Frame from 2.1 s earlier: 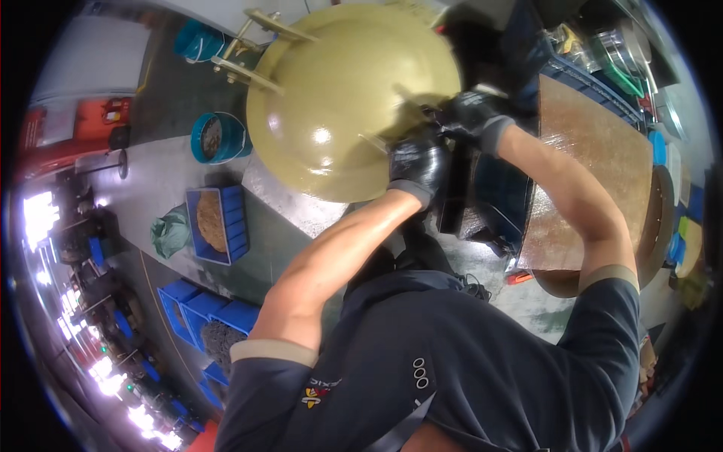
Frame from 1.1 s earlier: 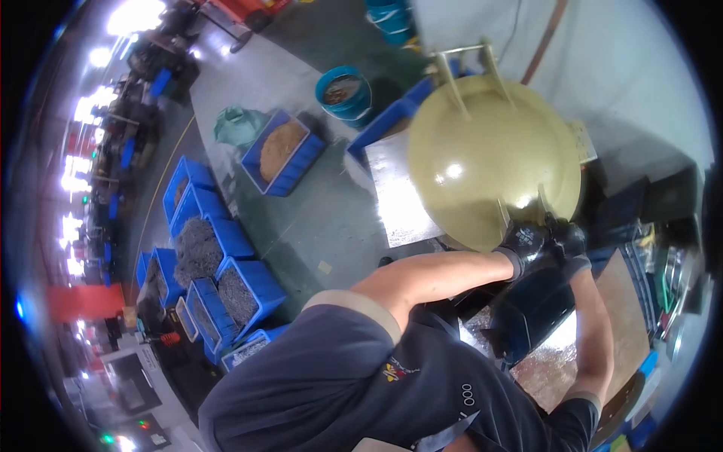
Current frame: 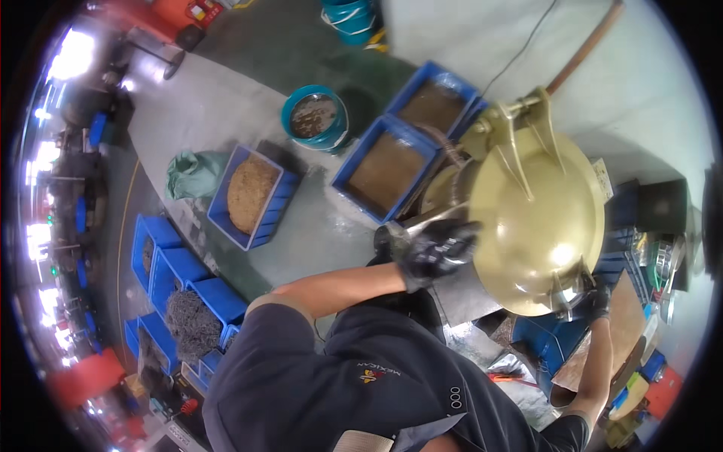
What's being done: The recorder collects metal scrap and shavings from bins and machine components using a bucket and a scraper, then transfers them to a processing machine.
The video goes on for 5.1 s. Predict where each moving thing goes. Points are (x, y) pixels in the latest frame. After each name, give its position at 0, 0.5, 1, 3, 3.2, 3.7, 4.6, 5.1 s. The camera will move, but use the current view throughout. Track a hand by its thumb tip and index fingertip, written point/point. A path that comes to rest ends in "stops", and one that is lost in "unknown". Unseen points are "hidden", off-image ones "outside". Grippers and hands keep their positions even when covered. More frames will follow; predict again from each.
olive-yellow domed machine lid: (537, 223) (538, 210) (560, 202) (560, 202) hidden hidden hidden hidden
teal bucket with white handle: (315, 118) (315, 118) (315, 118) (311, 110) (314, 115) (295, 92) (208, 75) (146, 117)
left hand: (471, 252)/(480, 235) (291, 288)/(292, 287) (249, 267)/(253, 267) (187, 215)/(191, 218) (180, 190)/(183, 195) (174, 207)/(177, 208) (121, 228)/(124, 229) (101, 261)/(103, 265)
right hand: (595, 279)/(591, 279) (585, 268)/(593, 273) (457, 202)/(449, 202) (324, 104)/(326, 108) (324, 107)/(326, 115) (308, 79)/(308, 87) (213, 66)/(217, 65) (145, 106)/(147, 108)

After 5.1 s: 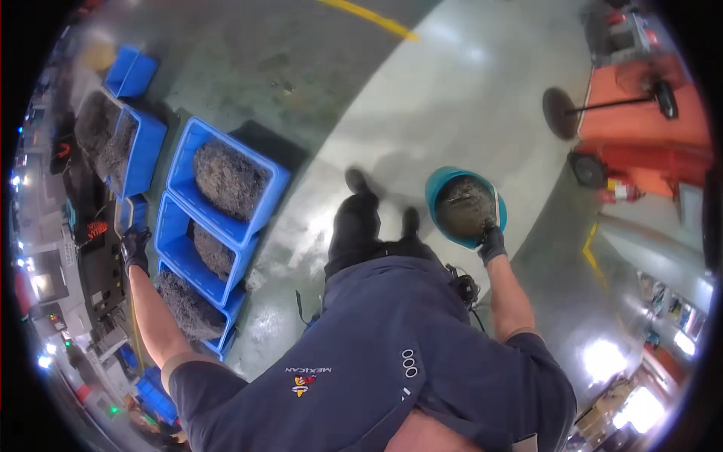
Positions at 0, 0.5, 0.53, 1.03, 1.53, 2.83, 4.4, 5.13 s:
teal bucket with white handle: (465, 208) (396, 55) (388, 49) outside outside outside outside (114, 0)
left hand: (136, 226)/(137, 223) (114, 192)/(117, 192) (110, 182)/(112, 182) (107, 154)/(110, 155) (93, 81)/(93, 85) (70, 70)/(70, 72) (67, 62)/(66, 64) unknown
right hand: (488, 220)/(483, 223) (427, 33)/(427, 37) (418, 26)/(418, 30) outside outside outside outside outside

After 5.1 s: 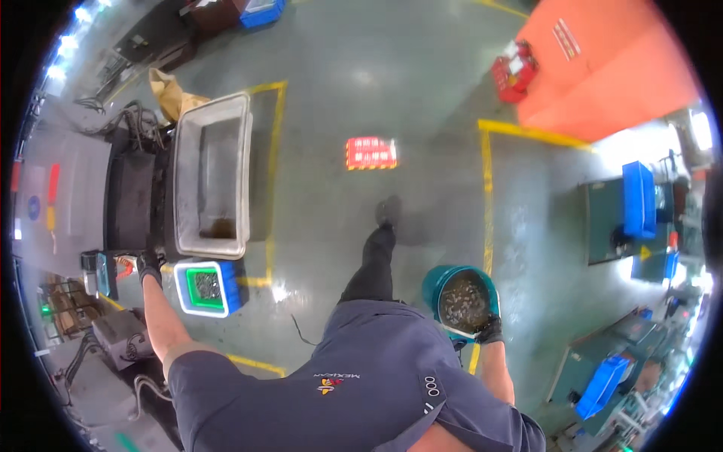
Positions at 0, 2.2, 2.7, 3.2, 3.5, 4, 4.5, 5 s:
teal bucket with white handle: (463, 302) outside outside outside outside outside outside outside
left hand: (148, 244)/(155, 243) outside outside outside outside unknown
right hand: (490, 314)/(482, 310) outside outside outside outside outside outside outside

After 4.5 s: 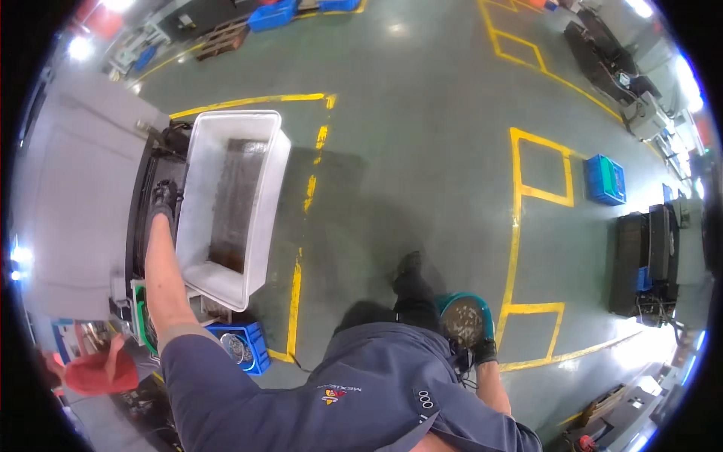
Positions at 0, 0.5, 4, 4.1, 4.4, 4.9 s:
teal bucket with white handle: (464, 322) (473, 176) outside outside outside outside
left hand: (177, 181)/(175, 189) (187, 85)/(190, 93) outside stops
right hand: (488, 323)/(477, 318) (506, 172)/(496, 168) outside outside outside outside

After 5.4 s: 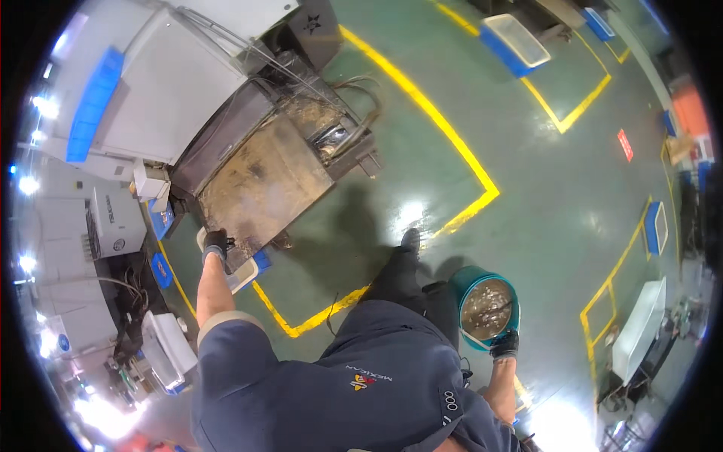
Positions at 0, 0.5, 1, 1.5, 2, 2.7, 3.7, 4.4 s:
teal bucket with white handle: (487, 308) (513, 232) (547, 200) (593, 185) (618, 151) (631, 99) (617, 50) (595, 16)
left hand: (221, 226)/(225, 227) (233, 122)/(239, 130) (314, 34)/(305, 39) outside outside outside (565, 8)/(562, 9) (593, 22)/(593, 28)
right hand: (510, 325)/(504, 321) (537, 242)/(530, 241) (567, 214)/(562, 210) (605, 196)/(600, 189) (631, 164)/(624, 159) (640, 102)/(634, 101) (625, 51)/(623, 52) (604, 14)/(604, 15)

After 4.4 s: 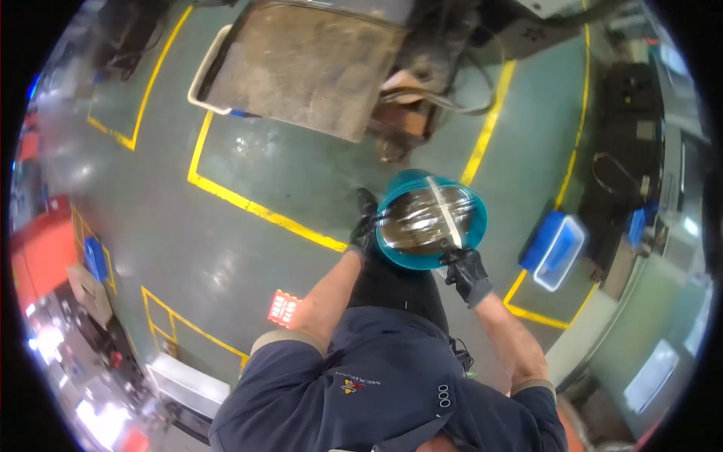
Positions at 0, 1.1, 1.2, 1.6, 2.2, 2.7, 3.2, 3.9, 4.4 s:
teal bucket with white handle: (429, 220) (407, 176) (405, 173) (400, 160) (405, 154) (395, 154) (398, 150) (397, 155) (397, 149)
left hand: (391, 212)/(394, 221) (368, 218)/(375, 209) (371, 216)/(377, 208) (390, 198)/(382, 193) (395, 205)/(390, 201) (386, 209)/(381, 206) (384, 200)/(385, 195) (383, 206)/(388, 205) (381, 203)/(385, 198)
right hand: (450, 251)/(446, 251) (415, 202)/(407, 200) (416, 196)/(409, 193) (406, 180)/(400, 176) (405, 165)/(395, 160) (396, 157)/(392, 155) (394, 148)/(391, 151) (394, 142)/(393, 148) (390, 137)/(389, 139)

